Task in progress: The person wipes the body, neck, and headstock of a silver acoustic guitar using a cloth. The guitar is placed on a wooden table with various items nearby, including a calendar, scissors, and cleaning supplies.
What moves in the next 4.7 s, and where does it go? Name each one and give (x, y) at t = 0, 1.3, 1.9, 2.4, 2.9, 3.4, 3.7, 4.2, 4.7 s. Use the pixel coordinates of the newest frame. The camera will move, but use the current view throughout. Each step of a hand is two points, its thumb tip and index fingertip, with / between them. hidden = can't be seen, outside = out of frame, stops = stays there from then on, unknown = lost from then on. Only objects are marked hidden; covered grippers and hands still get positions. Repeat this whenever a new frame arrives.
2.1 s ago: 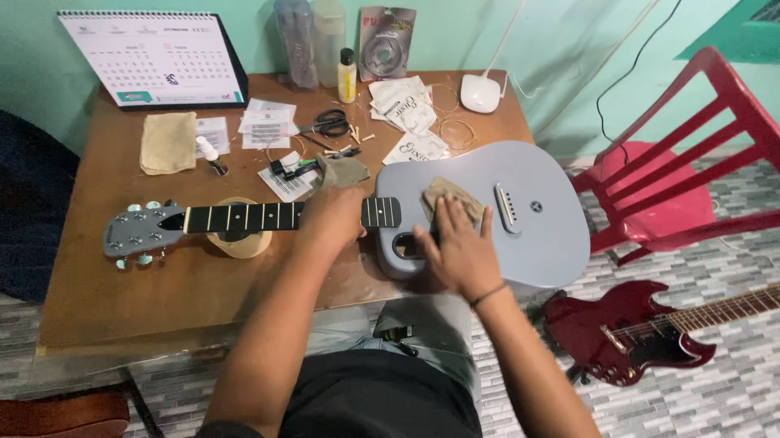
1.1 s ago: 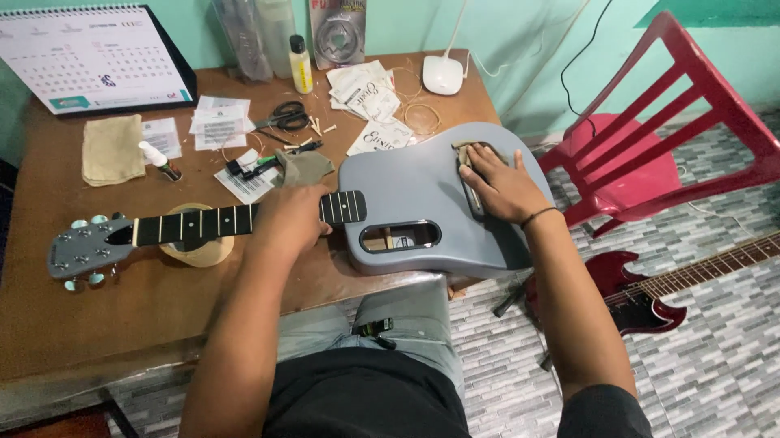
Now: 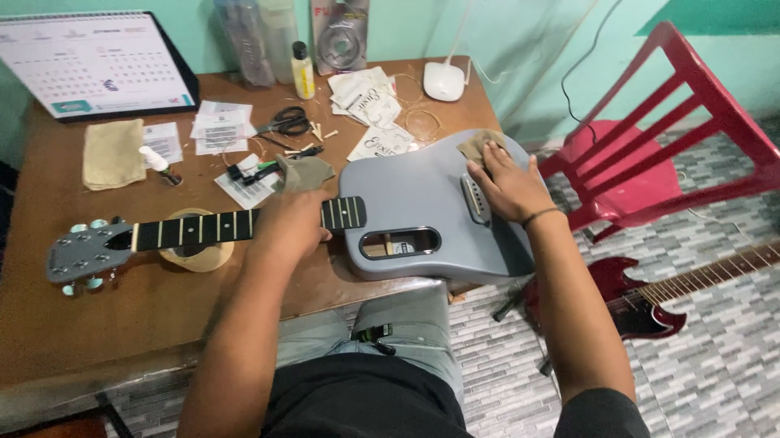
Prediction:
small tan wiping cloth: (484, 150) (518, 194) (469, 217) (491, 167) (508, 157) (431, 246) (360, 249) (479, 240) (376, 215)
right hand: (467, 164)/(483, 147) (487, 217)/(509, 186) (437, 274)/(460, 225) (462, 179)/(478, 160) (498, 169)/(511, 150) (396, 304)/(411, 253) (324, 308)/(337, 256) (447, 278)/(474, 247) (349, 257)/(371, 221)

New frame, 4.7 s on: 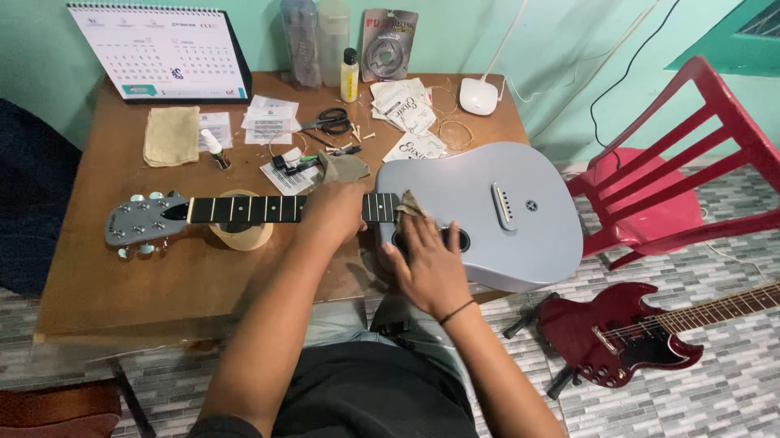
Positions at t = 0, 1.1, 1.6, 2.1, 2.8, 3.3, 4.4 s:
small tan wiping cloth: (412, 208) (440, 163) (412, 181) (509, 157) (520, 164) (540, 204) (455, 193)
right hand: (384, 245)/(405, 215) (416, 187)/(435, 166) (400, 208)/(404, 180) (480, 166)/(493, 151) (505, 175)/(502, 172) (526, 227)/(520, 209) (428, 221)/(445, 190)

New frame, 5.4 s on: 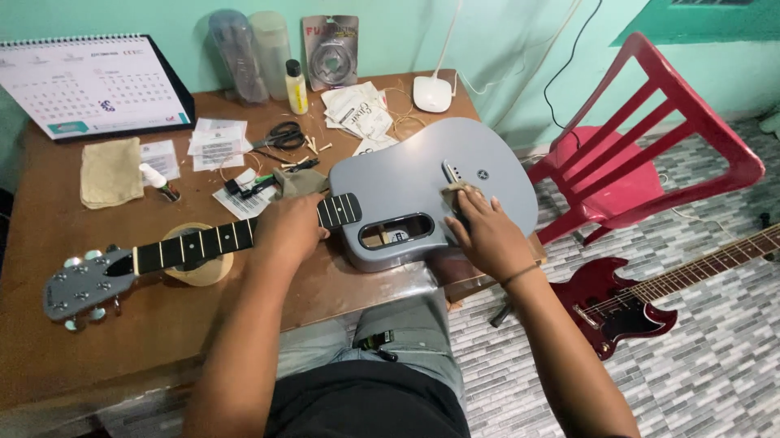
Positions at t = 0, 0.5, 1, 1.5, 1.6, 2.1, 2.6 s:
small tan wiping cloth: (461, 195) (441, 162) (476, 207) (486, 213) (486, 213) (486, 213) (476, 195)
left hand: (323, 233)/(319, 201) (321, 236)/(317, 202) (332, 174)/(340, 186) (329, 185)/(416, 155) (329, 187)/(414, 156) (346, 194)/(433, 165) (344, 251)/(315, 190)
right hand: (444, 219)/(457, 192) (431, 178)/(441, 155) (472, 229)/(477, 207) (408, 239)/(439, 227) (412, 246)/(442, 229) (421, 257)/(460, 242) (459, 220)/(476, 189)

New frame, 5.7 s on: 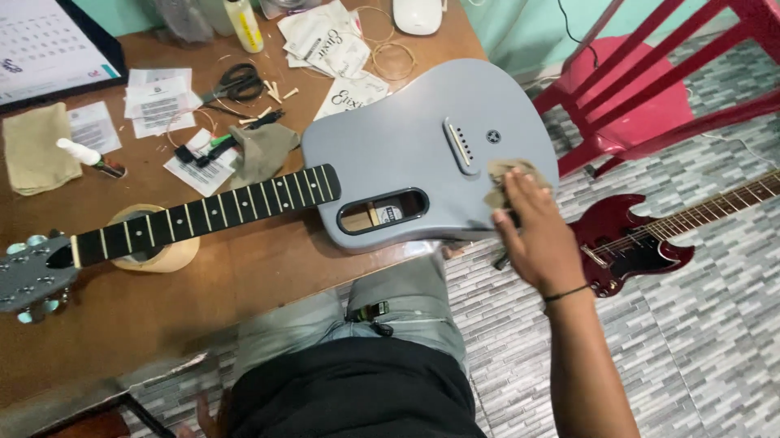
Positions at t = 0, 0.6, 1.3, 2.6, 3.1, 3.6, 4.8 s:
silver acoustic guitar: (357, 178) (357, 178) (361, 173) (358, 174) (359, 175) (340, 176) (357, 171)
small tan wiping cloth: (513, 181) (440, 184) (399, 161) (457, 90) (402, 128) (302, 194) (274, 196)
left hand: (235, 419)/(232, 390) (256, 279)/(223, 247) (275, 210)/(273, 177) (272, 213)/(266, 181) (275, 213)/(268, 181) (276, 213)/(270, 183) (246, 227)/(234, 192)
right hand: (495, 210)/(507, 174) (412, 227)/(422, 179) (380, 217)/(387, 164) (421, 117)/(438, 86) (372, 176)/(389, 127) (311, 245)/(296, 211) (249, 266)/(279, 188)

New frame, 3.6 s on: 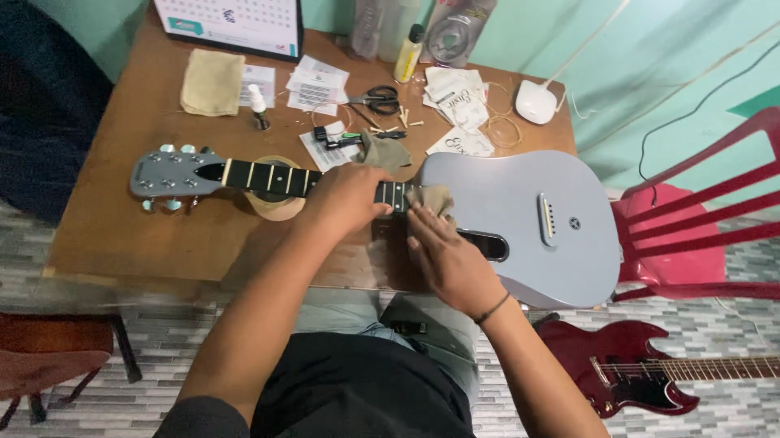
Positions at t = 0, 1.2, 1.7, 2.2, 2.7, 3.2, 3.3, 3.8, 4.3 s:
silver acoustic guitar: (441, 201) (457, 202) (454, 203) (457, 205) (448, 205) (456, 204) stops
small tan wiping cloth: (431, 201) (407, 193) (413, 198) (504, 215) (438, 194) (403, 192) (408, 181) (416, 202) (405, 218)
left hand: (385, 209)/(387, 183) (350, 209)/(353, 178) (350, 211)/(352, 179) (348, 211)/(350, 177) (347, 208)/(352, 176) (348, 209)/(352, 176) (347, 205)/(351, 177) (358, 219)/(360, 171) (403, 226)/(398, 201)
right hand: (411, 244)/(405, 213) (352, 240)/(393, 190) (369, 239)/(412, 192) (450, 230)/(505, 204) (374, 224)/(417, 189) (348, 239)/(383, 188) (357, 219)/(400, 175) (429, 222)/(419, 200) (416, 222)/(423, 198)

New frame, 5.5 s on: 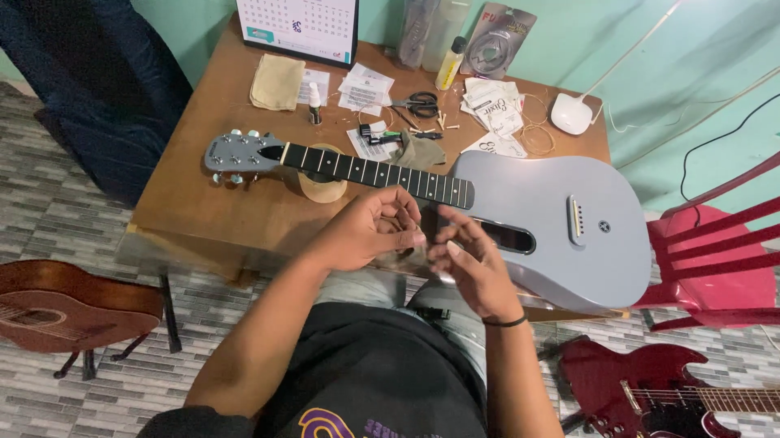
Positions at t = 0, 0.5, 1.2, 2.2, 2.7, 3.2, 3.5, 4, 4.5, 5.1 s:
small tan wiping cloth: (412, 247) (425, 254) (424, 257) (438, 242) (430, 198) (431, 175) (436, 185) (445, 185) (482, 196) (479, 200)
left hand: (421, 239)/(418, 221) (403, 268)/(403, 226) (418, 277)/(405, 264) (406, 222)/(406, 241) (425, 206)/(421, 176) (371, 207)/(369, 154) (352, 184)/(347, 157) stops
right hand: (447, 245)/(441, 210) (423, 268)/(441, 263) (434, 275)/(440, 269) (469, 243)/(474, 245) (449, 204)/(458, 173) (411, 192)/(423, 166) (385, 226)/(421, 182) (394, 225)/(440, 185) (452, 226)/(494, 193) (452, 207)/(467, 189)

